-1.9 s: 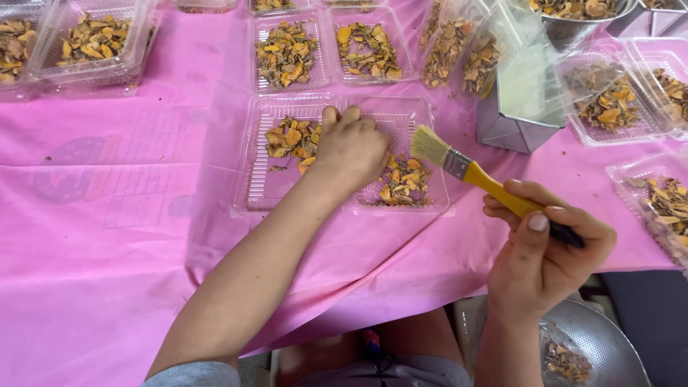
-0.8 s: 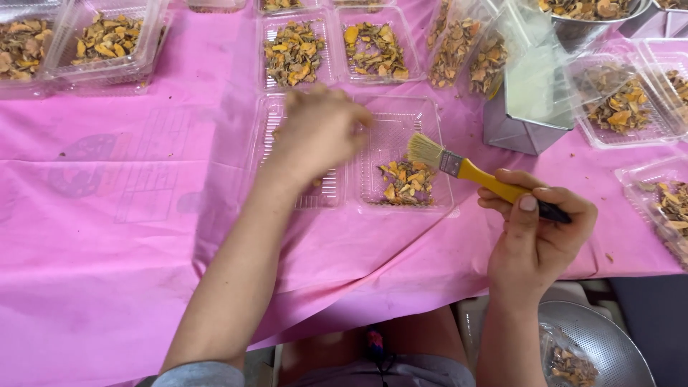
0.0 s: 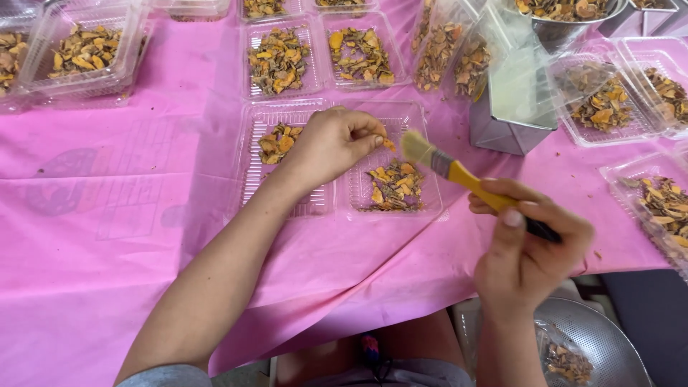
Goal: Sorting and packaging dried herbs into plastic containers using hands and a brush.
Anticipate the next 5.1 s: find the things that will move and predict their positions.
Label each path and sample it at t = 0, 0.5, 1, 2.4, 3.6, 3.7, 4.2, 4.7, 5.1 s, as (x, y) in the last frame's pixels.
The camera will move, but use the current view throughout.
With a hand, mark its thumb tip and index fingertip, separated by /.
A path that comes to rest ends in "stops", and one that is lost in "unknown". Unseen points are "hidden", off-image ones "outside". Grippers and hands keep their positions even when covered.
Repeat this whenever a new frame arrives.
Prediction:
yellow-handled brush: (473, 184) (485, 190) (452, 192) (470, 187) (502, 195) (495, 191) (464, 169) (472, 173) (473, 178)
left hand: (382, 143)/(385, 144) (357, 159)/(362, 145) (388, 142)/(394, 140) (316, 130)/(330, 136) (388, 133)/(389, 141) (386, 141)/(397, 139) (381, 165)/(373, 139) (408, 185)/(400, 176) (380, 148)/(375, 157)
right hand: (506, 215)/(527, 210) (535, 218)/(554, 214) (496, 215)/(513, 208) (511, 220)/(532, 216) (580, 232)/(609, 233) (578, 232)/(598, 230) (515, 193)/(528, 187) (519, 191)/(529, 191) (509, 216)/(526, 206)

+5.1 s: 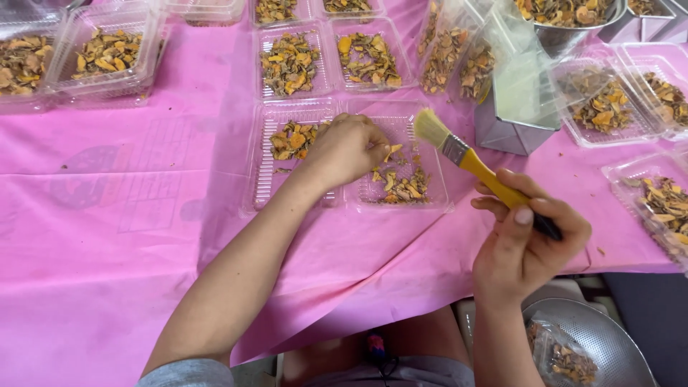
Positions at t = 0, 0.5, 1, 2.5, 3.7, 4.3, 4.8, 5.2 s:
yellow-handled brush: (480, 173) (477, 171) (479, 176) (469, 175) (492, 180) (448, 189) (462, 187) (472, 186)
dried orange herb slice: (391, 151) (373, 115) hidden hidden hidden hidden hidden hidden
left hand: (388, 146)/(383, 155) (371, 115)/(370, 117) (411, 192)/(392, 174) (338, 101)/(337, 113) (371, 177)/(355, 166) (380, 137)/(385, 137) (386, 165)/(364, 165) (397, 149)/(401, 148)
right hand: (516, 208)/(532, 200) (516, 198)/(534, 192) (530, 196)/(540, 193) (508, 199)/(523, 195) (547, 210)/(567, 205) (490, 226)/(499, 215) (492, 212)/(505, 205) (508, 224)/(525, 217)

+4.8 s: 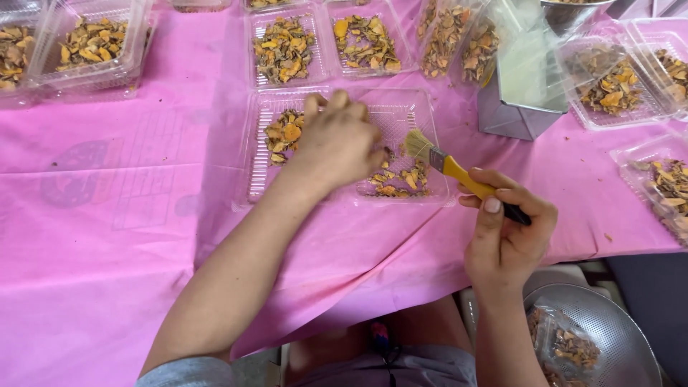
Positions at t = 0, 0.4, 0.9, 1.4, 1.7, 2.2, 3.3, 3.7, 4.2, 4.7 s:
yellow-handled brush: (462, 176) (473, 175) (463, 173) (469, 183) (461, 193) (484, 185) (447, 178) (464, 177) (470, 169) (463, 171)
left hand: (384, 155)/(361, 155) (395, 139)/(399, 137) (333, 100)/(332, 103) (373, 171)/(376, 161) (393, 203)/(383, 178) (399, 178)/(390, 176) (386, 138)/(406, 115) (385, 136)/(397, 101) (287, 116)/(305, 117) (367, 167)/(372, 171)
right hand: (493, 202)/(507, 194) (510, 214)/(527, 207) (494, 198)/(509, 188) (496, 217)/(512, 205) (495, 220)/(509, 210) (531, 203)/(549, 200) (494, 210)/(495, 199) (498, 203)/(511, 193) (504, 195)/(519, 188) (502, 201)/(517, 191)

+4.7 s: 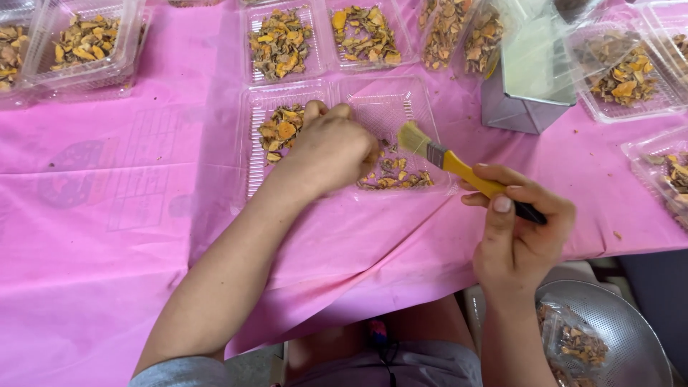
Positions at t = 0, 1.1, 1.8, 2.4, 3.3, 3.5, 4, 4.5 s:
yellow-handled brush: (463, 171) (459, 166) (471, 168) (489, 162) (486, 163) (484, 165) (480, 165) (474, 168)
dried orange herb slice: hidden hidden hidden hidden hidden hidden (388, 132) (347, 99)
left hand: (367, 165)/(372, 169) (349, 175)/(350, 163) (370, 139)/(379, 138) (314, 138)/(320, 133) (385, 199)/(388, 181) (389, 182)/(395, 179) (386, 134)/(388, 131) (344, 106)/(346, 102)
right hand: (504, 202)/(520, 192) (507, 175)/(516, 171) (511, 199)/(526, 190) (537, 184)/(552, 178) (540, 176)/(553, 170) (538, 176)/(549, 170) (532, 201)/(551, 195) (516, 195)/(529, 189)

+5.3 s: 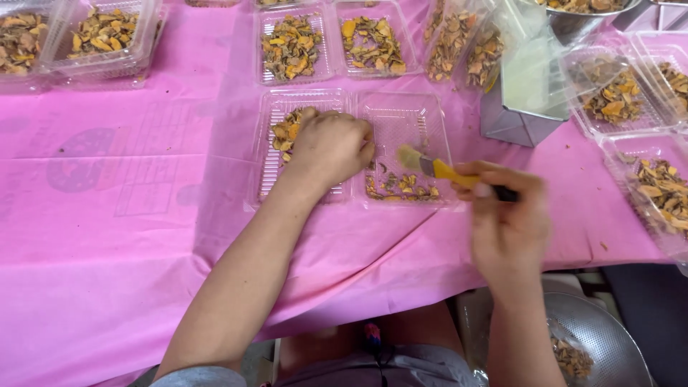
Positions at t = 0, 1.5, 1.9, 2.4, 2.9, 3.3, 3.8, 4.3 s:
yellow-handled brush: (451, 174) (457, 143) (444, 182) (431, 172) (435, 164) (432, 168) (462, 158) (454, 161)
left hand: (369, 145)/(361, 146) (360, 143)/(352, 155) (361, 145)/(351, 154) (362, 146)/(353, 154) (358, 145)/(352, 154) (358, 147)/(351, 155) (357, 147)/(351, 155) (358, 136)/(350, 145)
right hand: (482, 180)/(488, 175) (483, 153)/(489, 146) (460, 185)/(465, 169) (454, 149)/(453, 127) (461, 140)/(463, 133) (454, 147)/(454, 138) (487, 132)/(492, 126) (479, 146)/(488, 141)

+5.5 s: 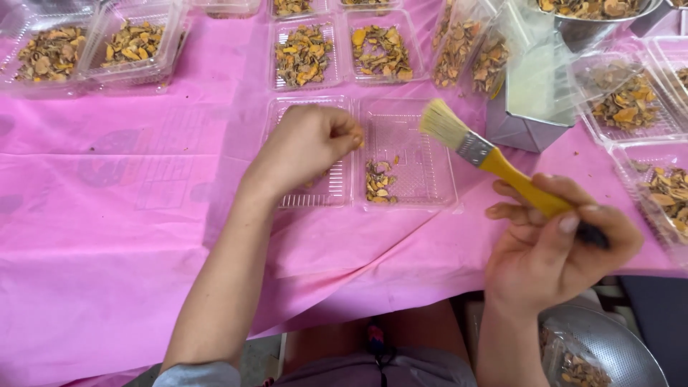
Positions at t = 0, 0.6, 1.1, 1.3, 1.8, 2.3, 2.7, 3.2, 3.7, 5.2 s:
yellow-handled brush: (507, 173) (467, 177) (473, 181) (486, 164) (436, 163) (481, 171) (479, 174) (447, 184) (466, 179) (447, 196)
left hand: (353, 142)/(353, 152) (334, 128)/(339, 121) (380, 158)/(379, 156) (386, 133)/(389, 134) (390, 107)/(397, 106) (392, 151)/(385, 152) (396, 142)/(394, 151) (384, 110)/(389, 111) (375, 194)/(364, 179) (384, 140)/(384, 143)
right hand: (559, 214)/(582, 211) (506, 208)/(516, 204) (523, 204)/(531, 201) (507, 218)/(520, 216) (476, 209)/(476, 200) (527, 193)/(540, 193) (511, 213)/(527, 207) (483, 213)/(497, 205) (514, 202)/(525, 198) (482, 222)/(490, 218)

